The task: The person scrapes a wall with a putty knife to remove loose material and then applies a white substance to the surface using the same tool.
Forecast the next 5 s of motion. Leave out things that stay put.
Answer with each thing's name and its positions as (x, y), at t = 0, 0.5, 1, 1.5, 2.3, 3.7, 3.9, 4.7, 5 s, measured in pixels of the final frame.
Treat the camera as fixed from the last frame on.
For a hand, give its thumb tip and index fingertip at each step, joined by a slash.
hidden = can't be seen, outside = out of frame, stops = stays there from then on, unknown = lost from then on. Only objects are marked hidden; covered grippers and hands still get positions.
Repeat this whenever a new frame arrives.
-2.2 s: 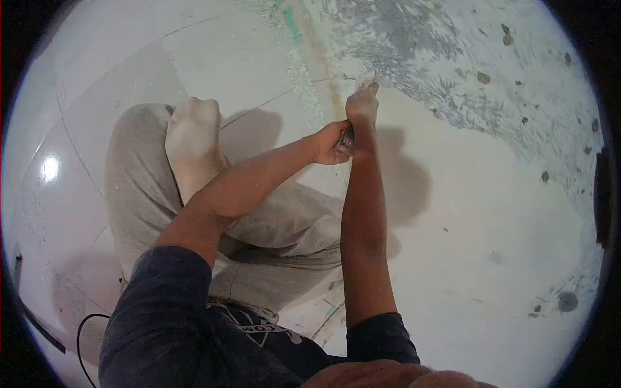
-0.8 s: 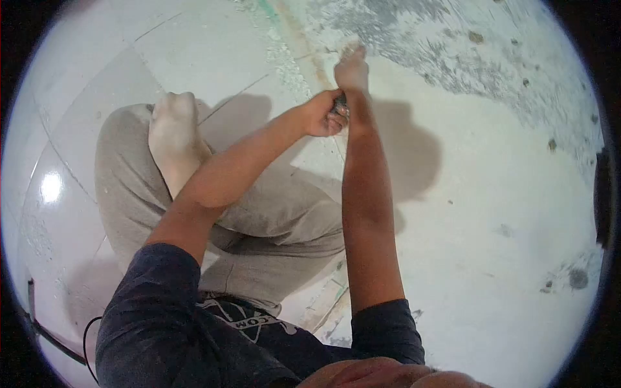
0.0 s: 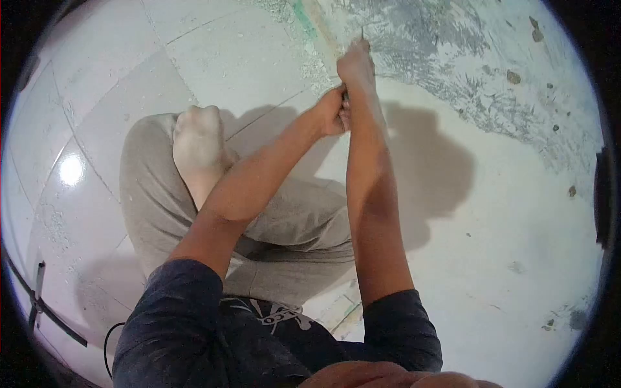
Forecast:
putty knife with dark handle: (352, 61) (384, 102) (366, 84) (369, 74) (377, 91) (383, 102) (375, 79) (369, 82) (368, 93)
left hand: (350, 86)/(358, 98) (379, 125)/(378, 142) (365, 105)/(371, 120) (369, 97)/(373, 110) (371, 109)/(372, 125) (376, 123)/(371, 140) (371, 102)/(370, 116) (366, 105)/(361, 118) (366, 112)/(366, 125)
right hand: (350, 59)/(363, 49) (382, 91)/(396, 86) (361, 72)/(375, 66) (368, 67)/(379, 60) (372, 80)/(388, 72) (381, 91)/(395, 85) (373, 71)/(386, 57) (371, 78)/(382, 69) (368, 82)/(382, 74)

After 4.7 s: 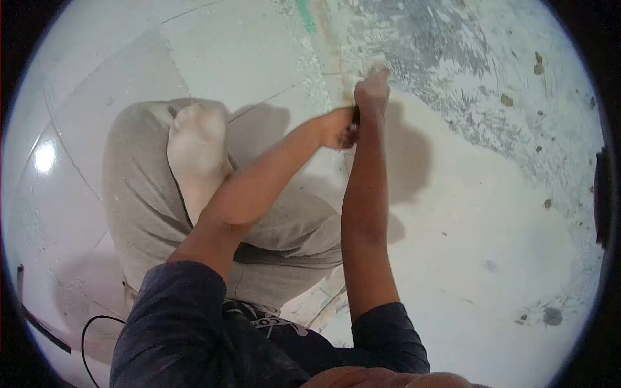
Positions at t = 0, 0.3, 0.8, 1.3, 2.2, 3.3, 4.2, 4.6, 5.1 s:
putty knife with dark handle: (368, 85) (366, 97) (360, 83) (370, 100) (366, 109) (368, 104) (362, 103) (349, 61) (363, 108)
left hand: (362, 108)/(358, 120) (362, 115)/(362, 129) (357, 104)/(359, 120) (359, 120)/(360, 135) (356, 128)/(357, 143) (357, 125)/(361, 141) (354, 123)/(357, 139) (345, 86)/(353, 100) (354, 127)/(358, 144)
right hand: (368, 81)/(380, 73) (366, 85)/(380, 79) (360, 79)/(371, 72) (370, 93)/(380, 90) (369, 96)/(381, 96) (369, 93)/(381, 92) (365, 92)/(377, 89) (350, 54)/(363, 50) (366, 96)/(376, 95)

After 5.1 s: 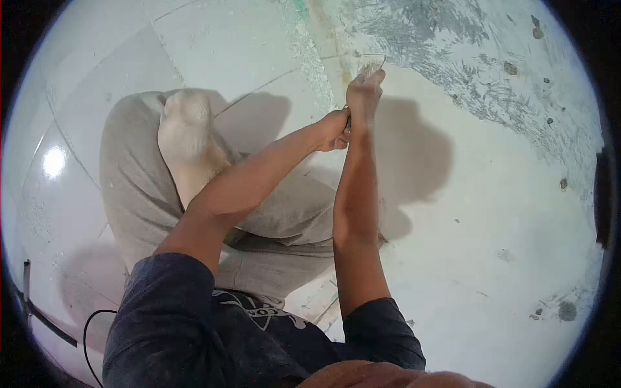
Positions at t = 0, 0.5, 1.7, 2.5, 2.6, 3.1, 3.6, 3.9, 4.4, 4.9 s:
putty knife with dark handle: (361, 86) (362, 78) (365, 73) (358, 81) (361, 78) (325, 41) (360, 85) (357, 75) (354, 90) (342, 58)
left hand: (353, 107)/(357, 123) (355, 100)/(359, 114) (358, 94)/(364, 107) (351, 106)/(357, 120) (351, 101)/(355, 116) (335, 62)/(351, 70) (355, 107)/(363, 124) (355, 97)/(359, 112) (350, 107)/(357, 126) (345, 80)/(356, 93)
right hand: (363, 75)/(375, 73) (359, 68)/(373, 64) (357, 64)/(374, 56) (358, 74)/(373, 68) (361, 68)/(378, 64) (330, 36)/(338, 31) (360, 76)/(373, 73) (359, 68)/(371, 63) (354, 79)/(368, 73) (340, 52)/(352, 46)

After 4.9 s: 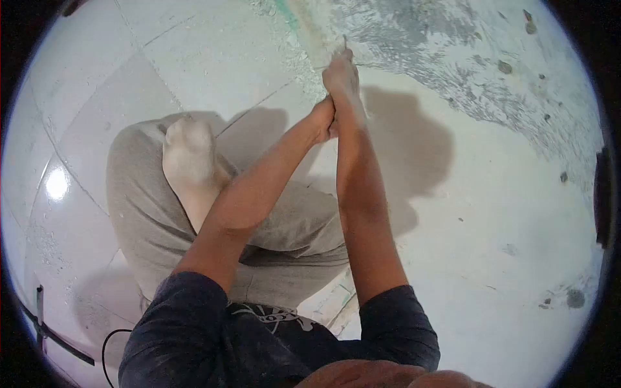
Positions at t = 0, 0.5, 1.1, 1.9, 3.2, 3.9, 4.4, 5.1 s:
putty knife with dark handle: (337, 69) (348, 100) (350, 87) (342, 93) (358, 107) (356, 108) (327, 78) (351, 105)
left hand: (341, 92)/(353, 104) (351, 126)/(358, 140) (353, 114)/(357, 127) (348, 114)/(356, 128) (349, 127)/(350, 145) (347, 127)/(345, 145) (323, 96)/(339, 109) (346, 125)/(346, 142)
right hand: (334, 63)/(345, 55) (346, 93)/(358, 86) (348, 82)/(358, 76) (341, 84)/(349, 77) (358, 98)/(372, 95) (357, 103)/(373, 101) (324, 73)/(342, 50) (350, 99)/(370, 94)

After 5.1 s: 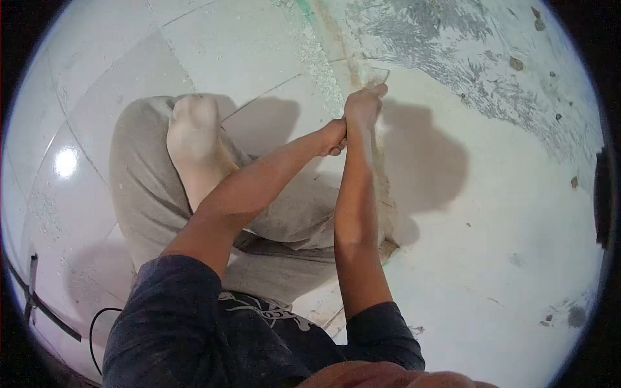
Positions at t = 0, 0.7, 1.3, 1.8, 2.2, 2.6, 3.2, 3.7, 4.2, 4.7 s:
putty knife with dark handle: (362, 97) (350, 89) (353, 89) (348, 77) (352, 86) (363, 96) (321, 61) (361, 104) (361, 95) (358, 85)
left hand: (355, 116)/(355, 133) (346, 109)/(356, 123) (340, 106)/(347, 128) (343, 92)/(354, 109) (342, 106)/(353, 122) (352, 113)/(353, 134) (329, 80)/(346, 90) (352, 123)/(356, 143) (346, 112)/(347, 132) (355, 105)/(357, 122)
right hand: (361, 92)/(381, 88) (345, 85)/(363, 67) (347, 85)/(365, 77) (347, 69)/(359, 65) (351, 78)/(365, 72) (362, 88)/(378, 85) (322, 60)/(336, 42) (362, 93)/(377, 90) (357, 87)/(375, 86) (360, 78)/(371, 75)

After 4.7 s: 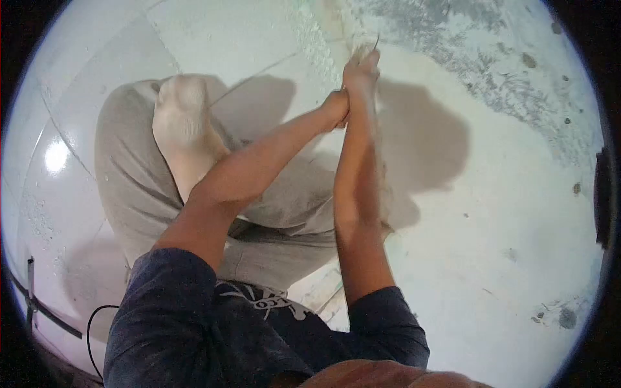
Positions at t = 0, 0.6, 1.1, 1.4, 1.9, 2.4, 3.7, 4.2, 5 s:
putty knife with dark handle: (358, 66) (351, 46) (378, 78) (379, 120) (427, 144) (412, 128) (345, 90) (322, 107) (328, 116)
left hand: (354, 88)/(355, 105) (341, 65)/(339, 83) (354, 106)/(349, 103) (340, 153)/(340, 139) (313, 203)/(317, 185) (312, 202)/(314, 183) (277, 134)/(266, 120) (282, 144)/(271, 129) (282, 155)/(276, 137)
right hand: (360, 60)/(373, 56) (348, 33)/(368, 30) (362, 76)/(378, 71) (357, 121)/(361, 117) (409, 148)/(422, 145) (401, 138)/(397, 134) (339, 114)/(348, 103) (321, 125)/(333, 107) (327, 129)/(332, 117)

